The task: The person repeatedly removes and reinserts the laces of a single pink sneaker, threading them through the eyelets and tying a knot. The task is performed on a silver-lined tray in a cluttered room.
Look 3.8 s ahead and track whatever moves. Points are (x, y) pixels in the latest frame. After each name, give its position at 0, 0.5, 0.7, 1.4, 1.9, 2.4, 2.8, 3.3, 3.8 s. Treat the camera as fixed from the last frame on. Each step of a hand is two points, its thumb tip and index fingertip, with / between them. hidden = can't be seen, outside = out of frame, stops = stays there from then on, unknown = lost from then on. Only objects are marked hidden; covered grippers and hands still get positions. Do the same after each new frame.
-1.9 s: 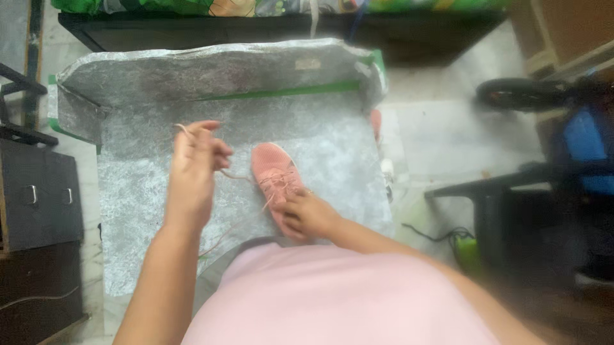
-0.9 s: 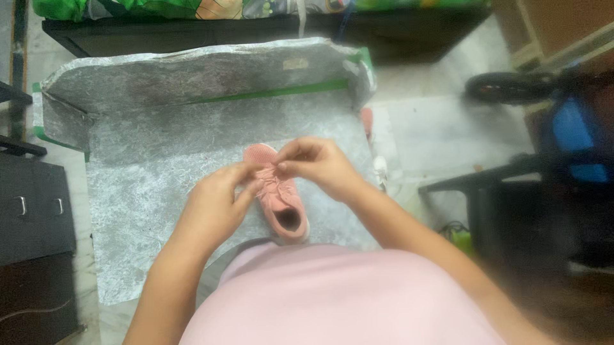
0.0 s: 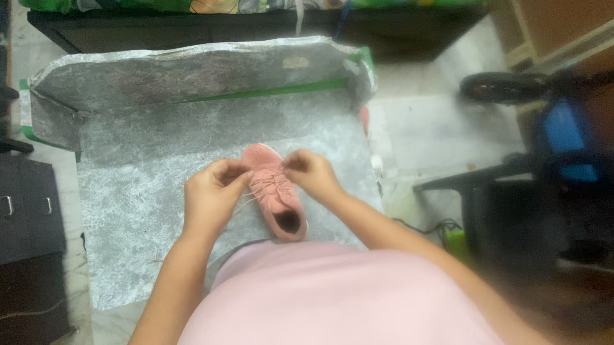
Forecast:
left hand: (251, 176)/(248, 169) (260, 187)/(256, 182) (272, 198)/(270, 191) (280, 193)/(278, 193) (281, 196)/(281, 196) (279, 194)/(277, 195) (282, 192)/(279, 192) (281, 192)/(279, 185) (281, 192)/(282, 186)
right hand: (286, 172)/(285, 163) (280, 201)/(292, 188) (281, 195)/(289, 189) (290, 191)/(290, 188) (290, 192)/(290, 189) (288, 197)/(283, 189) (294, 190)/(295, 185) (292, 191)/(295, 188) (289, 190)/(293, 188)

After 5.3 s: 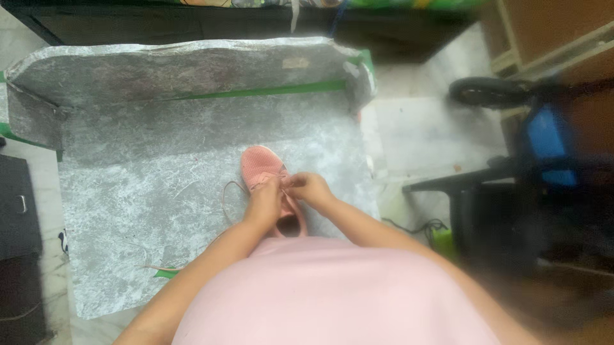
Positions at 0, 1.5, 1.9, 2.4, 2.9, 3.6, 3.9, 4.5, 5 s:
pink sneaker: (274, 192) (276, 192) (275, 194) (280, 194) (279, 196) (274, 204) (273, 191) (284, 174) (282, 178)
pink shoelace: (278, 183) (287, 182) (282, 189) (308, 203) (328, 224) (270, 199) (268, 197) (273, 173) (264, 180)
left hand: (278, 190)/(278, 188) (291, 203)/(277, 180) (307, 230)/(305, 211) (309, 220)/(309, 205) (269, 213)/(257, 199) (267, 205)/(266, 205) (255, 200)/(254, 195) (254, 187)/(252, 188) (191, 200)/(187, 196)
right hand: (288, 192)/(286, 185) (330, 144)/(331, 146) (339, 142)/(338, 141) (523, 79)/(521, 91) (579, 110)/(580, 113) (301, 214)/(307, 194) (307, 206)/(308, 202) (304, 184)/(304, 177) (382, 136)/(375, 126)

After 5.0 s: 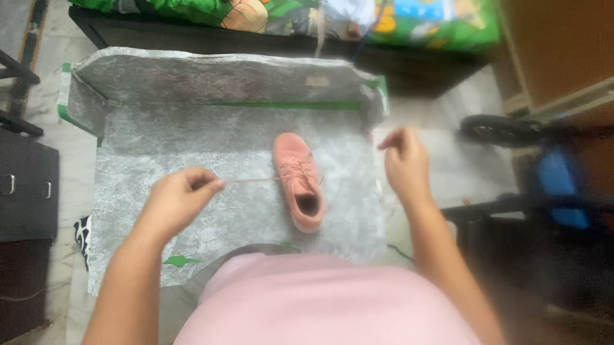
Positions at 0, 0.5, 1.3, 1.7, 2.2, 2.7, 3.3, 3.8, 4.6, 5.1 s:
pink sneaker: (299, 182) (299, 182) (294, 182) (300, 189) (301, 190) (302, 192) (301, 195) stops
pink shoelace: (284, 176) (287, 177) (288, 175) (303, 179) (311, 182) (312, 182) (311, 181) (299, 185) stops
left hand: (220, 185)/(215, 183) (212, 172)/(208, 169) (299, 236)/(305, 220) (295, 232)/(298, 231) (298, 236)/(301, 238) (294, 213)/(291, 208) (296, 215)/(293, 212) (292, 198)/(287, 195) (290, 200)/(287, 199) (291, 201)/(287, 200)
right hand: (393, 149)/(387, 140) (332, 208)/(329, 188) (345, 202)/(346, 204) (420, 147)/(418, 148) (488, 130)/(495, 131) (454, 134)/(462, 131) (453, 143)/(459, 126) (309, 181)/(308, 178) (299, 198)/(302, 196) (300, 198)/(303, 197)

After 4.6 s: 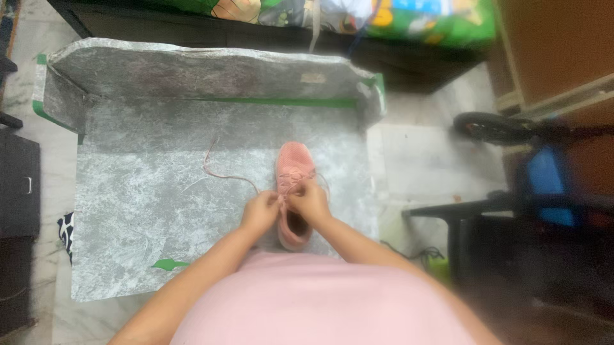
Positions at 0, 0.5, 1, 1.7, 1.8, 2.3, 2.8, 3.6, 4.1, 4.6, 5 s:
pink shoelace: (290, 186) (290, 186) (289, 185) (290, 184) (292, 184) (288, 187) (286, 186) (263, 202) (263, 236) (289, 223) (294, 205)
left hand: (280, 198)/(277, 196) (282, 199)/(277, 197) (281, 200)/(279, 200) (282, 199)/(281, 199) (284, 200)/(282, 197) (276, 201)/(277, 195) (274, 197)/(271, 193) (134, 183)/(133, 178) (62, 325)/(63, 323) (263, 239)/(258, 228) (283, 192)/(278, 183)
right hand: (290, 196)/(293, 194) (291, 196)/(294, 195) (289, 197)/(293, 196) (290, 197)/(293, 196) (289, 197)/(292, 195) (291, 200)/(290, 197) (281, 212)/(280, 196) (286, 215)/(289, 195) (288, 201)/(295, 179) (303, 209)/(297, 177) (335, 186)/(324, 182)

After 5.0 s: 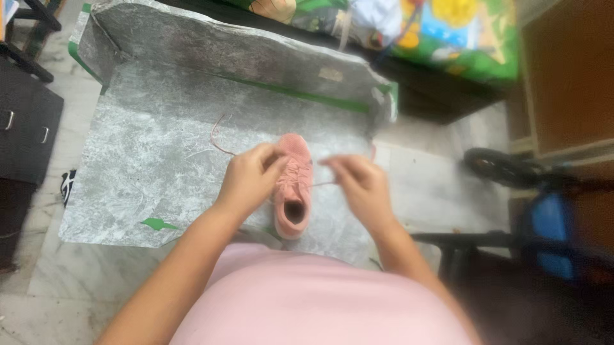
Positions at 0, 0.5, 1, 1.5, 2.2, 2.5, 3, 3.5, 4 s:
pink shoelace: (293, 177) (276, 161) (277, 171) (279, 172) (278, 172) (275, 173) (264, 168) (256, 167) (251, 176)
left hand: (285, 164)/(282, 157) (275, 190)/(274, 185) (278, 183)/(276, 181) (275, 187)/(275, 181) (271, 187)/(273, 182) (272, 187)/(273, 180) (249, 164)/(242, 153) (66, 105)/(24, 104) (12, 180)/outside
right hand: (334, 163)/(325, 160) (388, 142)/(379, 124) (299, 171)/(295, 181) (283, 190)/(281, 186) (280, 188)/(284, 187) (278, 188)/(281, 185) (281, 191)/(267, 169) (279, 188)/(292, 163) (278, 190)/(290, 163)

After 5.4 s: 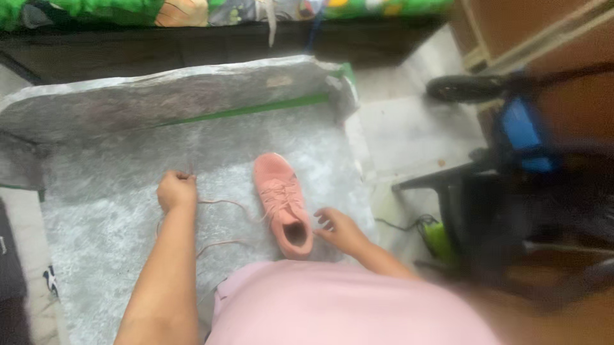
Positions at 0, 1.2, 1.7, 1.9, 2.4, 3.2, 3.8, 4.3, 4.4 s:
pink shoelace: (269, 203) (288, 194) (278, 194) (279, 194) (279, 193) (285, 197) (284, 193) (284, 185) (284, 186)
left hand: (192, 179)/(185, 180) (291, 203)/(288, 197) (287, 209)/(282, 207) (287, 206)/(283, 204) (286, 205)/(281, 205) (289, 205)/(284, 197) (292, 200)/(292, 195) (303, 208)/(298, 192) (298, 209)/(291, 192)
right hand: (316, 232)/(317, 214) (293, 209)/(291, 203) (298, 206)/(293, 201) (297, 207)/(295, 202) (299, 210)/(294, 201) (299, 215)/(307, 204) (298, 206)/(295, 197) (305, 189)/(305, 186) (317, 173)/(315, 173)

